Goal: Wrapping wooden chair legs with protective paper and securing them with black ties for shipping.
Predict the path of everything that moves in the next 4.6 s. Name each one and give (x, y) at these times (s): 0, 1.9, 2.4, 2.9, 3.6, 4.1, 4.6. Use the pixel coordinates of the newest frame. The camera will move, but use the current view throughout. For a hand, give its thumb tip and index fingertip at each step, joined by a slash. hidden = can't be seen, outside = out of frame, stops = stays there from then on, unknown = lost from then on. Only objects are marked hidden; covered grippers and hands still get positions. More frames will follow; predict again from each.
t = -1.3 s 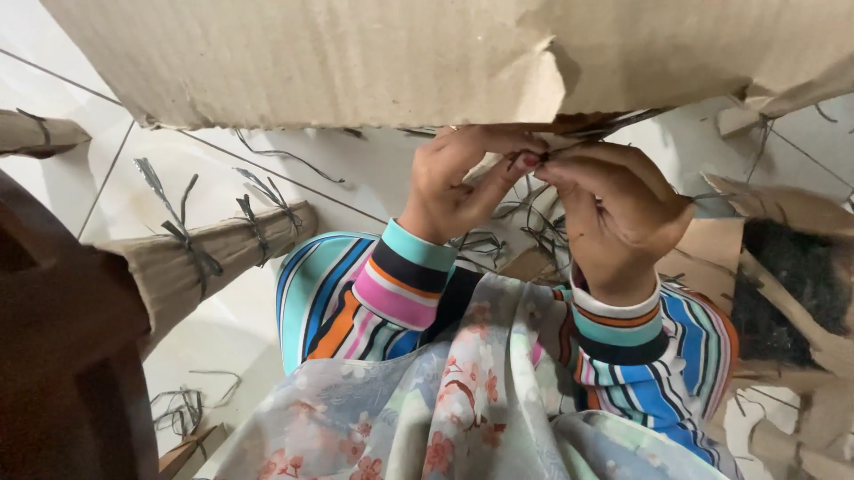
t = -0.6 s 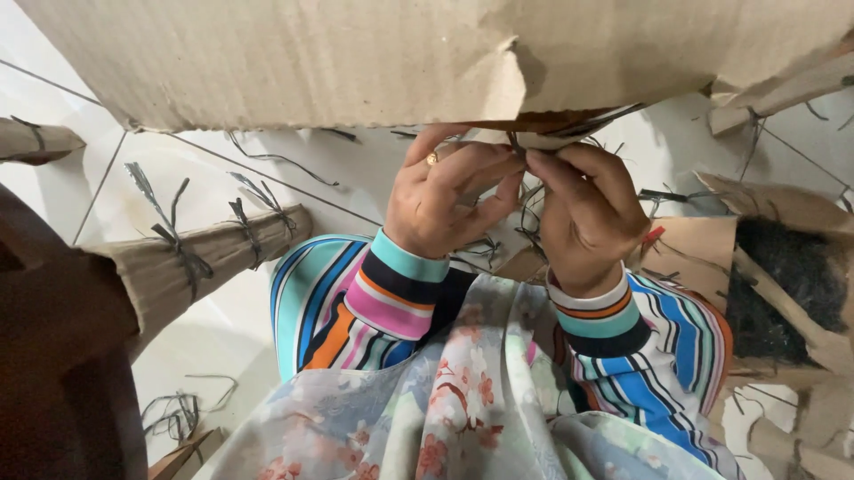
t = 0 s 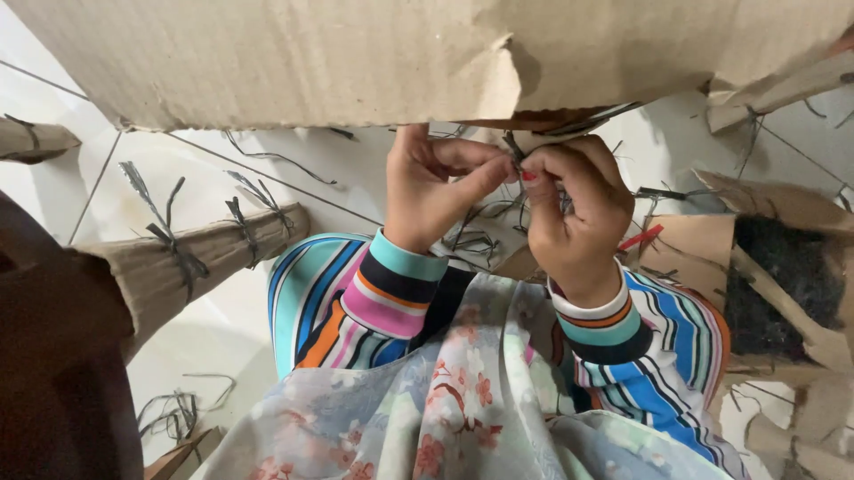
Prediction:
black plastic tie: hidden hidden hidden hidden (585, 211) (564, 228) (539, 229)
left hand: (508, 169)/(466, 112) (523, 235)/(524, 227) (529, 272)/(551, 248) (546, 271)/(559, 254) (580, 229)/(552, 218) (553, 231)/(531, 227) (510, 221)/(482, 225)

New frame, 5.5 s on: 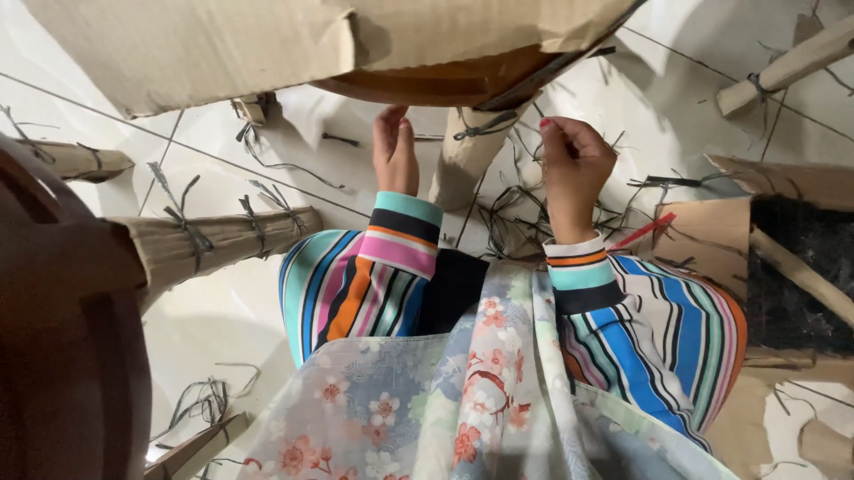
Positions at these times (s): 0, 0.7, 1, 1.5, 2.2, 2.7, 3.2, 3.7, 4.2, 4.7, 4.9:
black plastic tie: (534, 111) (440, 137) (482, 174) (473, 209) (449, 193) (456, 193) (446, 185) (451, 171) (456, 170) (466, 141) (476, 120)
left hand: (403, 122)/(401, 106) (420, 129)/(420, 129) (411, 183)/(417, 193) (474, 205)/(484, 197) (446, 173)/(441, 171) (453, 189)/(454, 194) (392, 165)/(401, 165) (393, 120)/(404, 122) (429, 131)/(439, 144) (447, 107)/(454, 126) (456, 119)/(461, 136)
right hand: (550, 128)/(544, 125) (500, 156)/(498, 153) (495, 180)/(487, 177) (474, 220)/(473, 215) (466, 197)/(458, 203) (464, 203)/(457, 198) (465, 204)/(469, 206) (491, 209)/(481, 212) (485, 176)/(482, 183) (490, 138)/(484, 132) (497, 119)/(495, 113)

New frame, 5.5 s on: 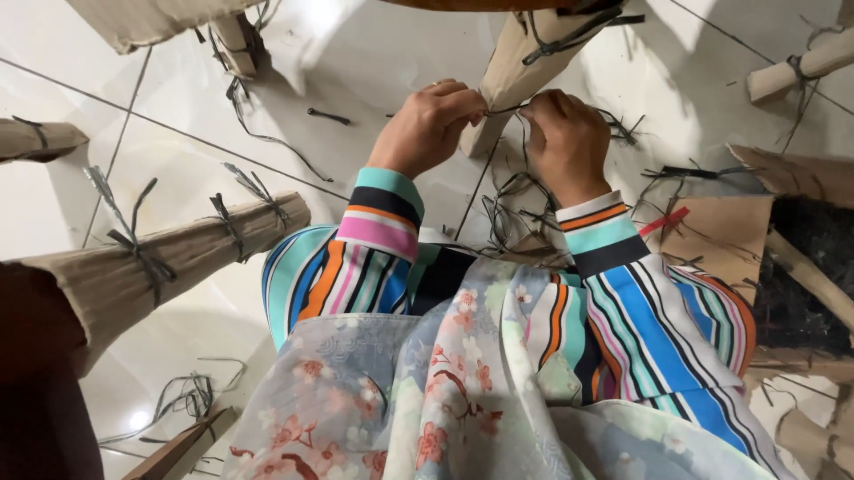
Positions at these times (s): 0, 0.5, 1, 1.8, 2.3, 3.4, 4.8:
left hand: (468, 104)/(474, 118) (484, 120)/(482, 123) (496, 119)/(494, 118) (489, 134)/(494, 119) (482, 143)/(497, 123) (488, 126)/(487, 130) (463, 163)/(455, 150)
right hand: (535, 112)/(535, 116) (531, 129)/(538, 127) (490, 141)/(485, 141) (491, 132)/(505, 124) (485, 133)/(492, 127) (497, 127)/(502, 116) (571, 160)/(577, 148)

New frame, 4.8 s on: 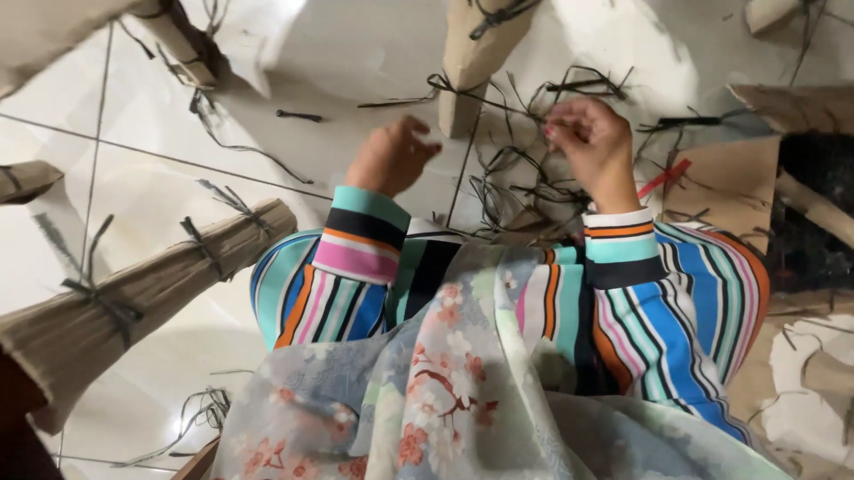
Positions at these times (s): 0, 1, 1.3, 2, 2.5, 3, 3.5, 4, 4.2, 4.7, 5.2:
black plastic tie: hidden (553, 145) (579, 137) (535, 38) (477, 86) (475, 136) (473, 150) (457, 144) (459, 134) (447, 138) (448, 142)
left hand: (435, 146)/(426, 134) (439, 184)/(430, 166) (420, 163)/(414, 148) (411, 86)/(389, 30) (420, 123)/(419, 111) (467, 157)/(465, 152) (472, 147)/(481, 133) (461, 145)/(465, 144) (453, 132)/(451, 126) (441, 118)/(427, 107) (418, 142)/(436, 146)
right hand: (548, 128)/(553, 114) (557, 148)/(563, 140) (592, 113)/(602, 107) (538, 40)/(530, 39) (490, 80)/(485, 84) (492, 137)/(486, 142) (480, 159)/(474, 157) (468, 141)/(468, 124) (466, 140)/(465, 135) (460, 151)/(454, 150) (464, 150)/(460, 142)

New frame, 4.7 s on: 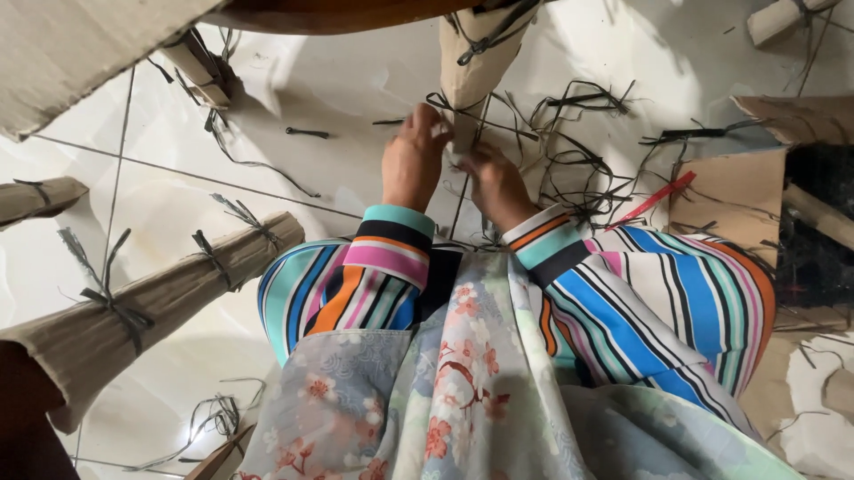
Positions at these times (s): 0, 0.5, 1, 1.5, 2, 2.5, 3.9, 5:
black plastic tie: (452, 152) (453, 156) (456, 133) (456, 141) (452, 153) (453, 143) (453, 145) (456, 135)
left hand: (446, 132)/(432, 123) (425, 156)/(442, 159) (422, 153)/(428, 152) (456, 147)/(455, 142) (459, 144)/(453, 139) (459, 144)/(451, 141) (454, 139)/(449, 139) (461, 143)/(443, 152)
right hand: (465, 164)/(459, 164) (469, 163)/(465, 155) (484, 117)/(483, 113) (482, 156)/(483, 153) (443, 171)/(448, 163) (446, 158)/(455, 143) (451, 153)/(452, 150) (459, 140)/(459, 138)

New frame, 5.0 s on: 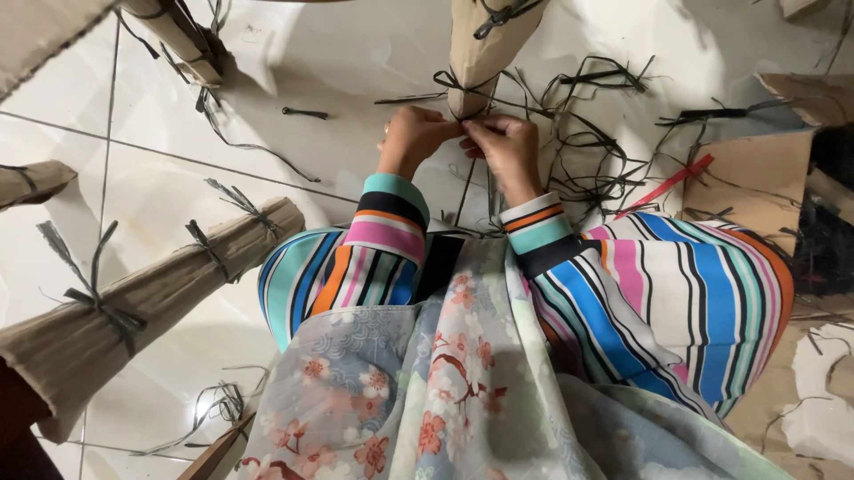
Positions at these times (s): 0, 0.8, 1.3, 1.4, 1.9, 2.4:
left hand: (469, 130)/(449, 139) (463, 137)/(451, 145) (460, 129)/(463, 130) (462, 130)/(466, 130) (464, 132)/(466, 134) (454, 125)/(456, 124)
right hand: (466, 126)/(467, 124) (465, 132)/(474, 133) (472, 134)/(482, 126) (473, 134)/(480, 125) (469, 132)/(479, 126) (487, 141)/(497, 127)

